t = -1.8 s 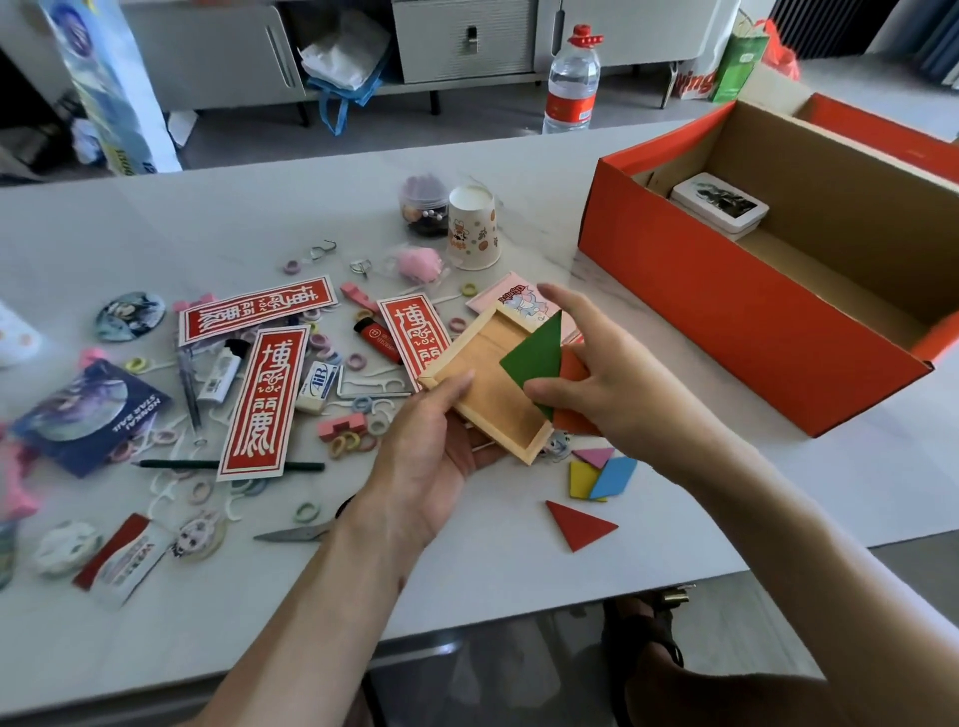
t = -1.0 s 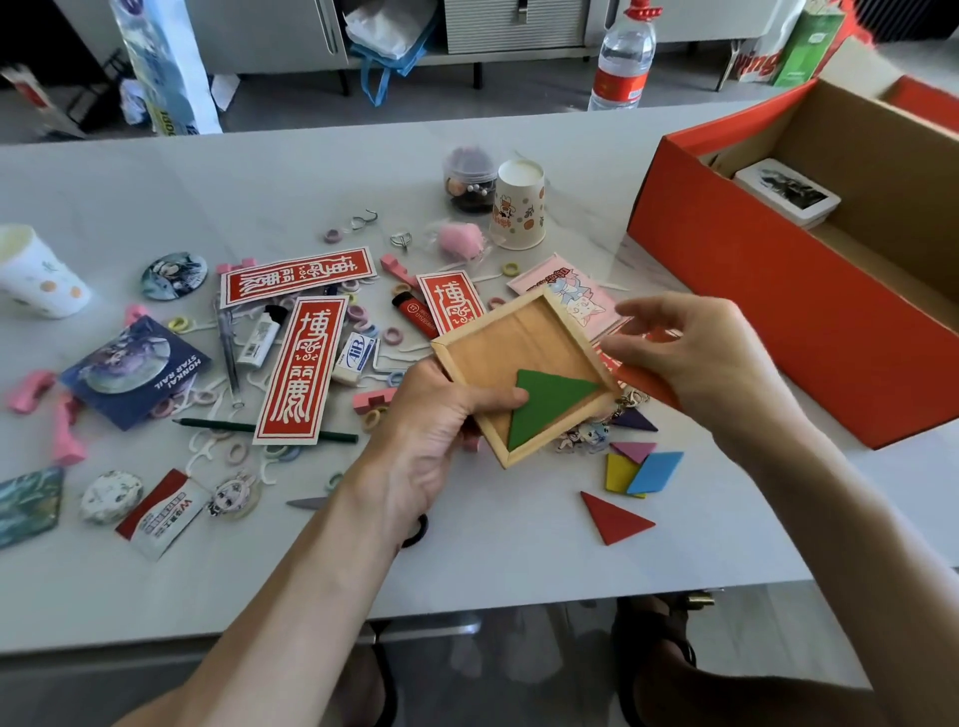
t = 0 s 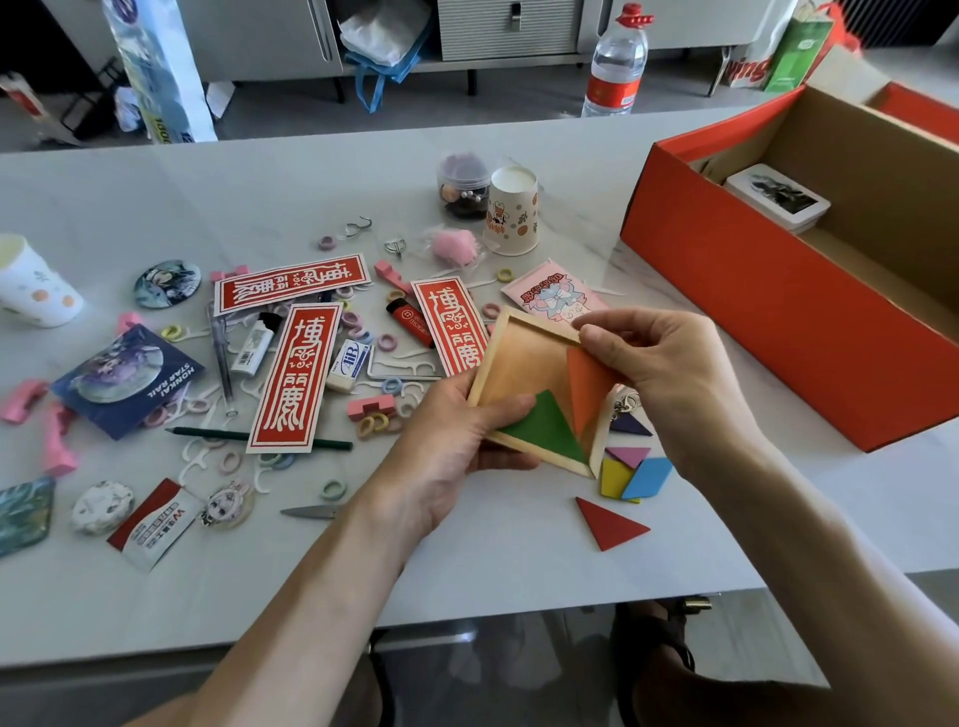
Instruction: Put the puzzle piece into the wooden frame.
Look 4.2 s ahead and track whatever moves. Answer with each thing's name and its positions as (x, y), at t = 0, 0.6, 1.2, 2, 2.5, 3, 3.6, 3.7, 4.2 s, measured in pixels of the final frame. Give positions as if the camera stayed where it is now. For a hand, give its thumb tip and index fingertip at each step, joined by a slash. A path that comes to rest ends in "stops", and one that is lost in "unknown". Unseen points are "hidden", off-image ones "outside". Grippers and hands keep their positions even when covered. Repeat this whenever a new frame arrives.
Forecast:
square wooden puzzle frame: (545, 391) (540, 394) (568, 414) (542, 384) (513, 368) (523, 372) (521, 373) (521, 375) (516, 381)
large green triangle piece: (544, 427) (536, 421) (557, 444) (540, 415) (511, 398) (520, 403) (519, 404) (520, 406) (517, 412)
large orange triangle piece: (589, 382) (590, 378) (568, 374) (501, 369) (470, 367) (484, 368) stops
yellow square piece: (616, 478) (616, 478) (616, 478) (616, 478) (616, 478) (616, 478) (616, 478) (616, 478) (596, 464)
small pink-purple triangle piece: (628, 456) (628, 456) (628, 456) (628, 456) (628, 456) (657, 457) (642, 478) (637, 477) (621, 464)
light blue parallelogram piece: (647, 478) (647, 478) (647, 478) (647, 478) (647, 478) (653, 472) (667, 464) (660, 462) hidden
left hand: (533, 399)/(531, 382) (526, 397)/(525, 386) (545, 404)/(554, 391) (515, 379)/(525, 372) (495, 352)/(498, 355) (508, 356)/(507, 359) (505, 357)/(508, 361) (506, 358)/(508, 361) (504, 367)/(503, 366)
right hand: (581, 324)/(577, 317) (585, 375)/(565, 350) (591, 369)/(577, 369) (586, 346)/(559, 324) (628, 479)/(612, 436) (637, 471)/(645, 452) (617, 489)/(637, 475) (614, 489)/(632, 476) (598, 481)/(614, 467)

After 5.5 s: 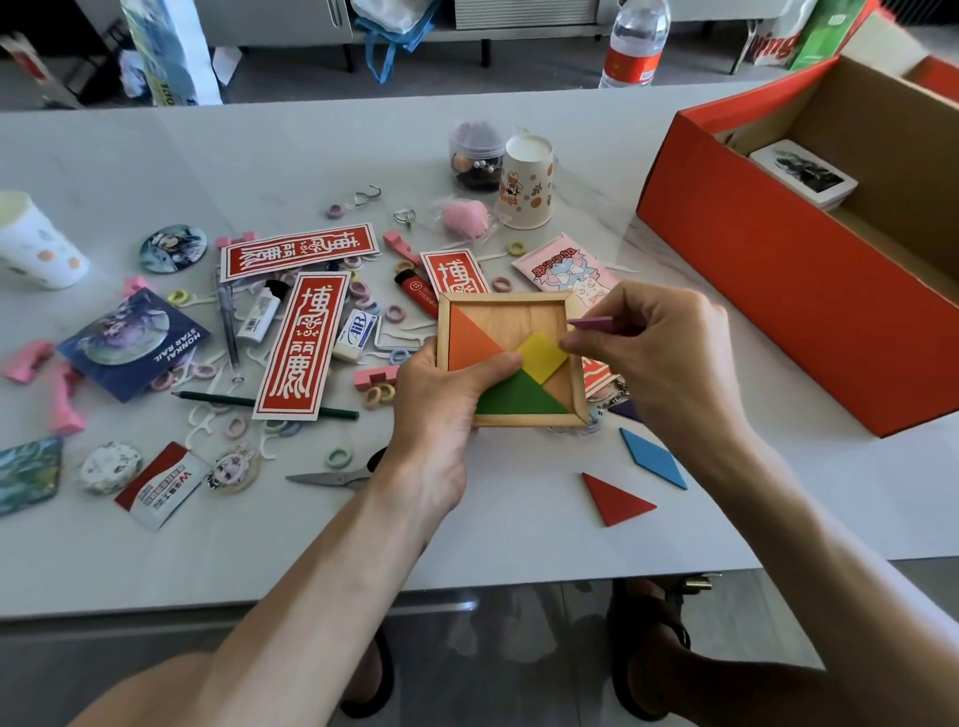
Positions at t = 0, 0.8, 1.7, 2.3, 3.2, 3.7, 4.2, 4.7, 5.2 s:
square wooden puzzle frame: (511, 360) (510, 359) (508, 357) (490, 347) (513, 372) (528, 384) (504, 371) (522, 380) (573, 427)
large green triangle piece: (518, 397) (516, 397) (505, 390) (489, 381) (511, 409) (514, 423) (497, 409) (511, 414) (550, 456)
large orange triangle piece: (468, 345) (469, 343) (463, 337) (446, 334) (474, 350) (491, 354) (466, 346) (485, 350) (544, 382)
yellow square piece: (539, 355) (536, 355) (535, 354) (517, 345) (542, 376) (552, 395) (529, 379) (545, 389) (595, 443)
small pink-purple triangle piece: (593, 324) (560, 388) (557, 383) (542, 373) (558, 411) (561, 432) (542, 412) (559, 424) (599, 483)
red triangle piece: (613, 501) (613, 501) (613, 501) (605, 498) (626, 322) (581, 352) (546, 345) (566, 356) (629, 422)
light blue parallelogram piece: (652, 457) (652, 457) (652, 457) (652, 457) (652, 457) (652, 457) (652, 457) (655, 427) (590, 377)
left hand: (521, 356)/(495, 339) (518, 355)/(495, 341) (497, 337)/(492, 336) (486, 333)/(477, 333) (524, 368)/(502, 345) (540, 378)/(511, 343) (513, 364)/(491, 338) (508, 350)/(507, 346) (572, 386)/(568, 375)
right hand: (558, 339)/(579, 334) (554, 367)/(553, 375) (568, 333)/(547, 306) (569, 500)/(590, 459) (624, 322)/(617, 293) (579, 355)/(570, 328) (599, 373)/(619, 368) (618, 412)/(648, 400) (574, 366)/(590, 347)

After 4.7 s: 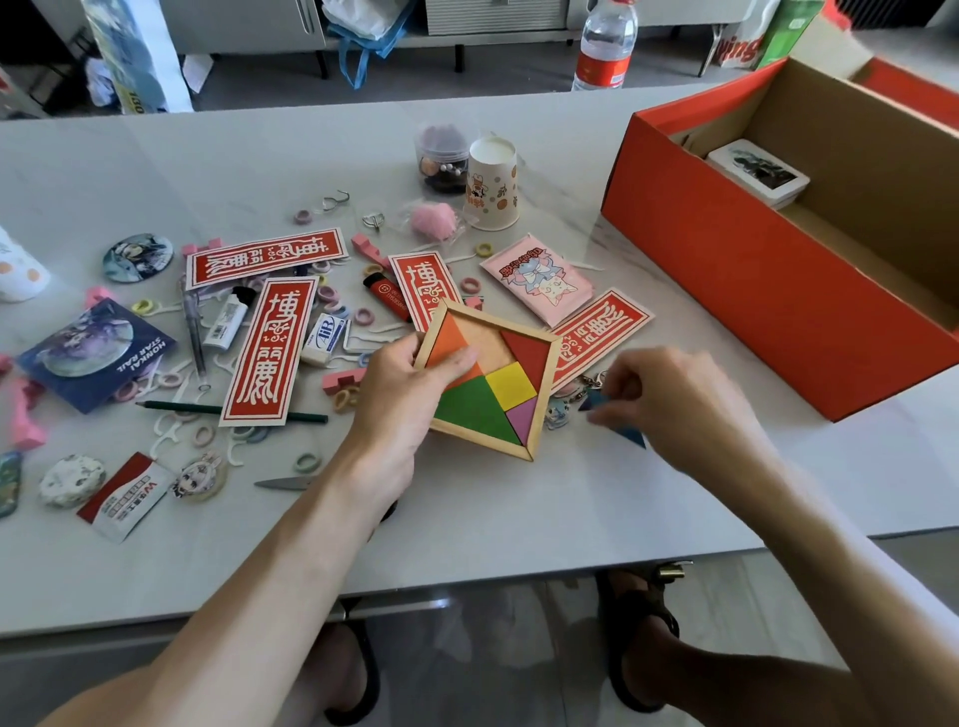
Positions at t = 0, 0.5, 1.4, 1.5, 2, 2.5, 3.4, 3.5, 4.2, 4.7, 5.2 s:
square wooden puzzle frame: (489, 378) (538, 420) (484, 384) (476, 377) (482, 377) (489, 381) (489, 389) (487, 389) (487, 385) (481, 382) (484, 373)
large green triangle piece: (478, 411) (515, 451) (474, 415) (468, 409) (474, 409) (478, 412) (482, 421) (481, 421) (481, 420) (477, 414) (489, 409)
large orange triangle piece: (451, 349) (508, 378) (450, 355) (442, 350) (448, 349) (454, 352) (458, 357) (455, 357) stops
yellow square piece: (511, 385) (560, 436) (511, 391) (503, 385) (510, 385) (515, 388) (519, 402) (518, 405) (516, 393) (511, 384) (513, 374)
small pink-purple triangle piece: (523, 418) (560, 474) (521, 425) (515, 417) (521, 419) (525, 422) (529, 430) (528, 431) (527, 428) (522, 426) (531, 409)
red triangle piece: (530, 352) (591, 414) (531, 360) (523, 352) (530, 352) (536, 357) (537, 365) (537, 366) (536, 350) stops
light blue parallelogram piece: (616, 418) (550, 371) (482, 338) (473, 333) (479, 334) (485, 336) (478, 336) (476, 337) (477, 335) stops
small navy triangle piece: (593, 403) (593, 403) (593, 403) (593, 395) (597, 403) (599, 413) (510, 362) (504, 369) (485, 360) (485, 355) (485, 349)
left hand: (473, 348)/(472, 344) (535, 381)/(531, 370) (470, 354)/(474, 343) (461, 350)/(467, 340) (466, 349)/(470, 339) (470, 351)/(476, 344) (475, 354)/(478, 346) (475, 354)/(478, 346) (495, 366)/(476, 339) (486, 355)/(476, 342) (487, 383)/(482, 350)
right hand: (583, 405)/(611, 393) (537, 362)/(551, 343) (585, 388)/(599, 375) (587, 404)/(603, 384) (601, 425)/(600, 397) (595, 417)/(604, 398) (506, 376)/(486, 362) (502, 385)/(485, 369) (512, 346)/(518, 322) (504, 410)/(514, 310) (515, 374)/(519, 314)

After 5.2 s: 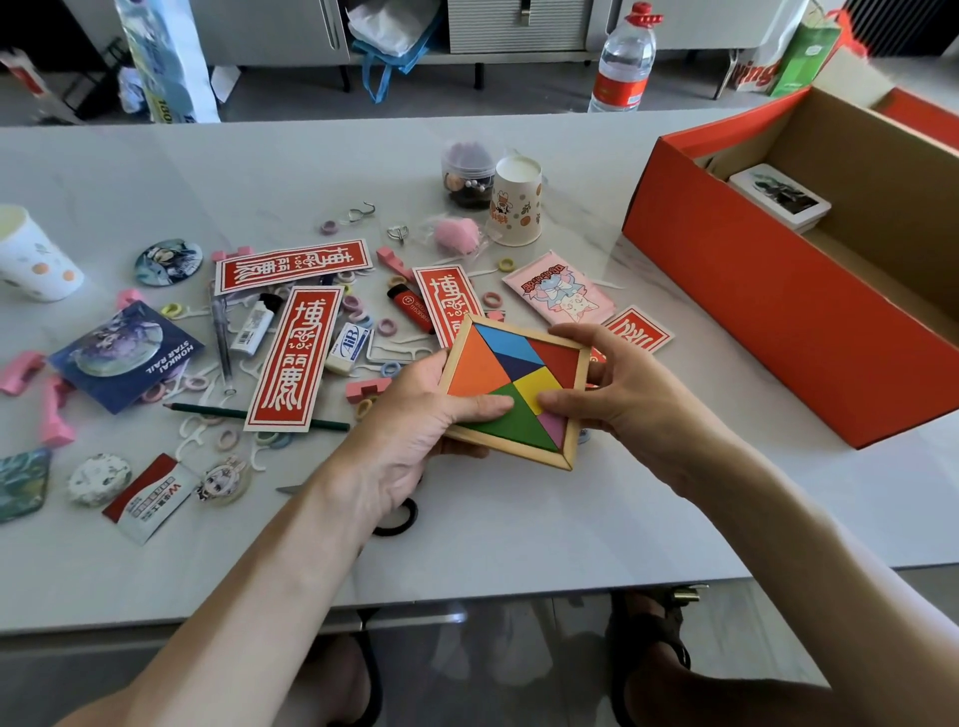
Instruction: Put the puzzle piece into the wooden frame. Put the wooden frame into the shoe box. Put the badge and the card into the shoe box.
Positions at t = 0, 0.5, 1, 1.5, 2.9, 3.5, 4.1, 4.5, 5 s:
square wooden puzzle frame: (515, 390) (511, 372) (869, 370) (936, 172) (756, 212) (958, 191) hidden hidden hidden
large green triangle piece: (512, 424) (503, 398) (692, 386) (863, 196) (719, 230) hidden hidden hidden hidden
large orange triangle piece: (475, 370) (465, 351) (655, 302) (865, 169) (719, 208) hidden hidden hidden hidden
yellow square piece: (538, 390) (537, 371) (754, 354) (915, 203) (740, 240) hidden hidden hidden hidden
small pink-purple triangle piece: (554, 426) (554, 400) (771, 401) hidden hidden hidden hidden hidden hidden
red triangle piece: (560, 361) (557, 341) hidden hidden hidden hidden hidden hidden hidden
light blue parallelogram piece: (509, 345) (505, 329) (857, 276) outside (774, 194) (957, 183) hidden hidden hidden
small navy triangle piece: (515, 366) (511, 348) (735, 313) hidden hidden hidden hidden hidden hidden
green patterned rectangular badge: (21, 484) (21, 484) (21, 484) (21, 484) (21, 484) (21, 484) (21, 484) (45, 480) (56, 476)
left hand: (512, 398)/(507, 366) (501, 373)/(497, 354) (711, 350)/(695, 322) (817, 156)/(768, 181) (762, 212)/(717, 212) (420, 362)/(435, 344) outside outside (57, 485)/(10, 440)
right hand: (541, 391)/(543, 331) (503, 440)/(551, 298) (745, 484)/(726, 269) (872, 226)/(880, 167) (752, 206)/(738, 189) (527, 397)/(495, 387) (183, 476)/(174, 429) (85, 397)/(121, 333) (122, 355)/(147, 302)

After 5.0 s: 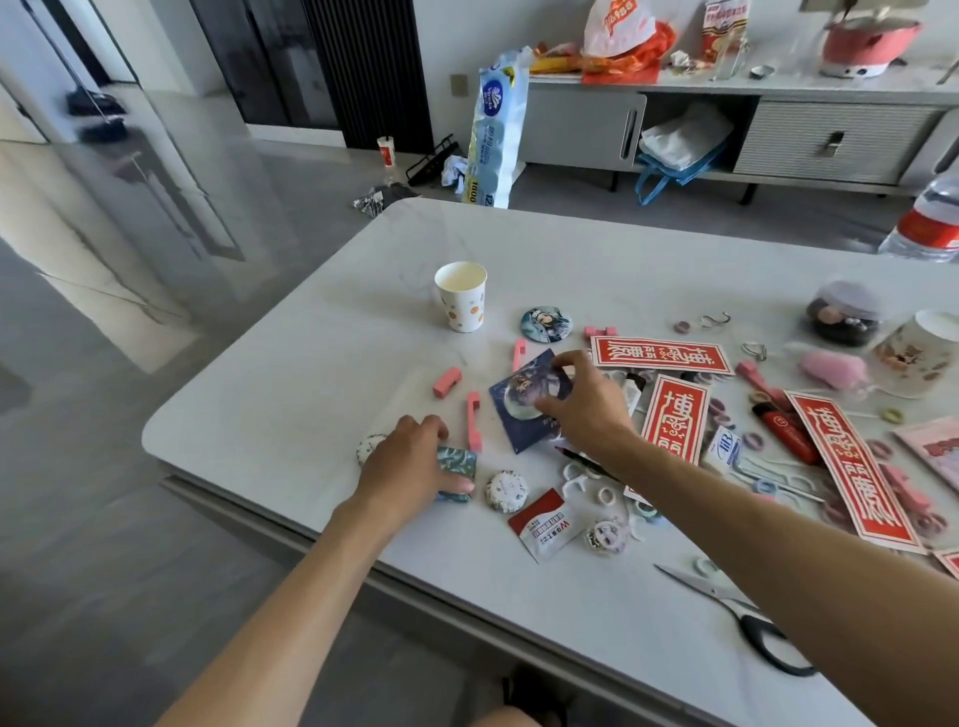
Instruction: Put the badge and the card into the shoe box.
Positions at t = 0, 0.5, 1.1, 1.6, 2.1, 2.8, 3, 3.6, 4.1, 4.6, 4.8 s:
green patterned rectangular badge: (454, 472) (437, 421) (450, 387) (456, 398) (471, 415) (484, 394) (450, 395) (506, 393) (697, 390) outside outside
round blue character badge: (545, 324) (545, 324) (540, 324) (538, 326) (535, 406) (513, 378) (472, 374) (597, 360) (760, 342) hidden hidden
navy Honkai Star Rail badge packet: (535, 399) (540, 416) (537, 420) (537, 420) (537, 420) (506, 413) (469, 412) (528, 418) (727, 407) outside outside
small red and white card: (545, 525) (545, 525) (545, 525) (545, 525) (545, 525) (545, 525) (545, 525) (563, 374) (728, 365) outside outside
left hand: (473, 485)/(445, 436) (444, 411)/(441, 411) (454, 374)/(462, 379) (464, 372)/(464, 376) (475, 402)/(481, 405) (488, 373)/(479, 374) (454, 372)/(455, 378) (508, 368)/(520, 370) (733, 352)/(724, 365) outside outside
right hand: (537, 398)/(560, 361) (568, 414)/(570, 402) (539, 327)/(554, 306) (532, 335)/(537, 324) (534, 405)/(557, 409) (539, 363)/(527, 391) (537, 495)/(528, 466) (552, 378)/(555, 361) (804, 319)/(778, 313) outside outside

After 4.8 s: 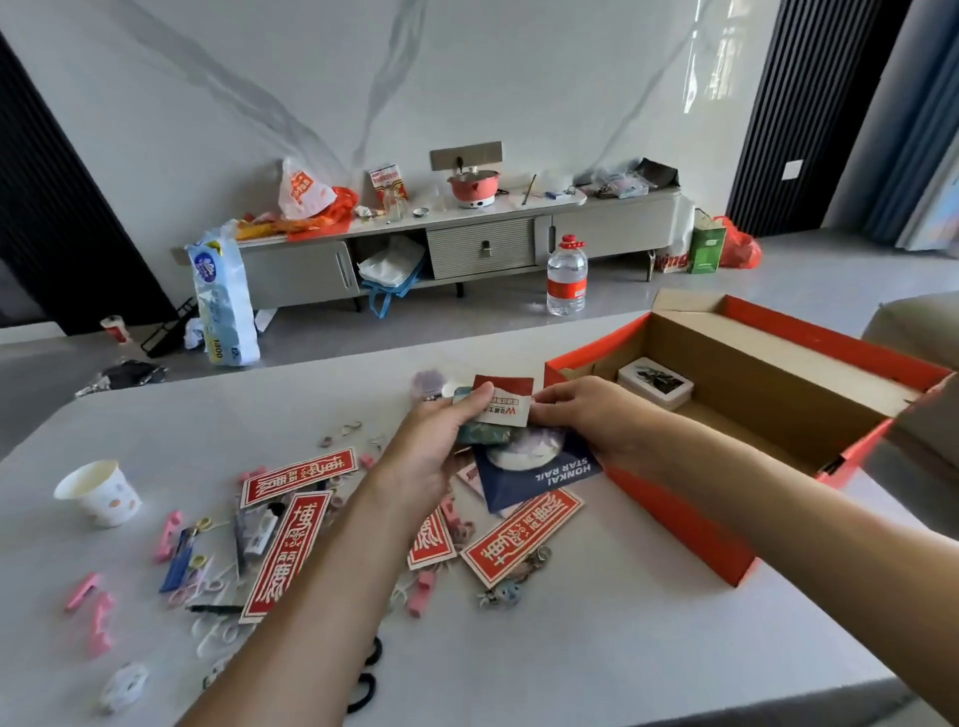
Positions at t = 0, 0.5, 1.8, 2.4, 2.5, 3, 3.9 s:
green patterned rectangular badge: (482, 424) (590, 360) (592, 367) (617, 368) (614, 368) (615, 362) (650, 365)
navy Honkai Star Rail badge packet: (533, 456) (648, 392) (626, 405) stops
small red and white card: (502, 402) (595, 343) (616, 354) (633, 360) (627, 358) (610, 338) (603, 353)
left hand: (497, 386)/(501, 396) (589, 339)/(589, 348) (612, 341)/(603, 356) (630, 346)/(626, 361) (627, 348)/(623, 360) (607, 333)/(611, 346) (602, 339)/(592, 349)
right hand: (526, 412)/(527, 415) (670, 385)/(679, 394) (617, 345)/(612, 353) (630, 356)/(631, 364) (631, 348)/(628, 361) (617, 357)/(620, 359) (664, 369)/(656, 372)

